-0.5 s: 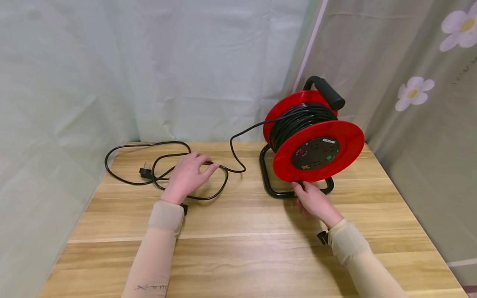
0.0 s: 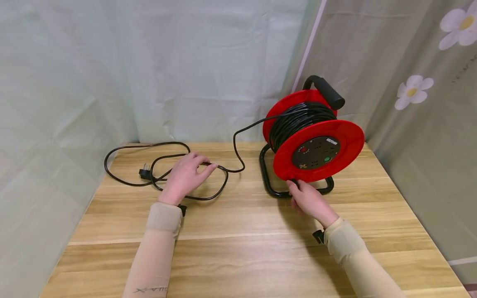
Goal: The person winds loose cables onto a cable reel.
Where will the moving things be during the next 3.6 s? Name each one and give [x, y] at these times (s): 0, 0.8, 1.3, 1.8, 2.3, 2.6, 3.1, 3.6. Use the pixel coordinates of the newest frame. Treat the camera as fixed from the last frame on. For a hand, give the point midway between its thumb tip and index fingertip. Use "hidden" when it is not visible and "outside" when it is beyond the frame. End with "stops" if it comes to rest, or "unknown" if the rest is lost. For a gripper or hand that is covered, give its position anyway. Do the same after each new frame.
right hand: [281, 188] [277, 187] [275, 186] [273, 185] [270, 182] [269, 181] [268, 178] [268, 173]

